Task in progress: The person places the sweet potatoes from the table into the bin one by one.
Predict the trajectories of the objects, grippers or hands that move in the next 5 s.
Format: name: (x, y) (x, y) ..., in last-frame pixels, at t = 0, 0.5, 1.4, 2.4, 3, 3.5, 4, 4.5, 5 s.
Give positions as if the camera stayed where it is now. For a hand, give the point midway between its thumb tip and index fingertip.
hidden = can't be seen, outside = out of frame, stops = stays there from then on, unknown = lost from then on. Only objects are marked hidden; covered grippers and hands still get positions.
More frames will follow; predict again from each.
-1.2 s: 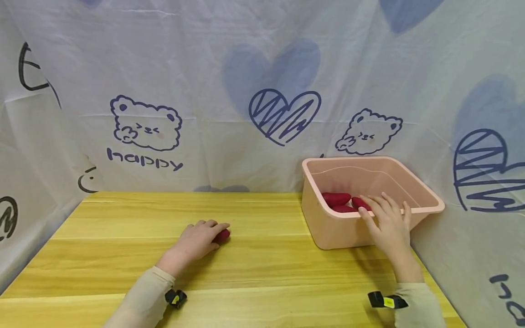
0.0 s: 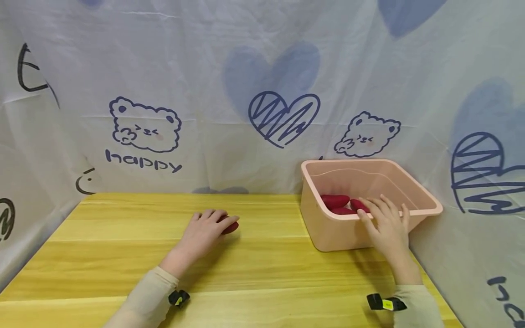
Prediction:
purple-red sweet potato: (227, 225) (235, 222) (248, 214) (269, 202) (282, 198) (292, 194) (304, 187) (314, 183) (321, 179)
left hand: (233, 222) (241, 220) (253, 215) (273, 204) (285, 199) (295, 195) (306, 187) (316, 182) (323, 180)

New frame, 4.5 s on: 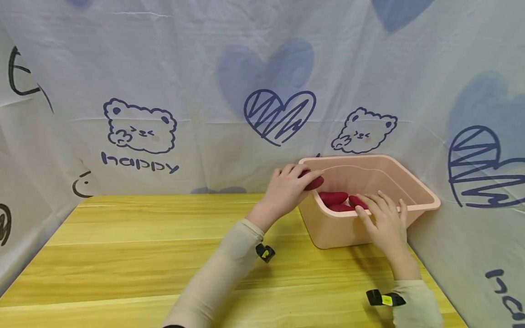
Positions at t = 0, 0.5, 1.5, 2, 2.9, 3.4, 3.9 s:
purple-red sweet potato: (312, 180) (319, 177) (334, 180) (338, 179) (345, 181) (345, 181) (337, 201)
left hand: (314, 180) (321, 177) (333, 178) (340, 179) stops

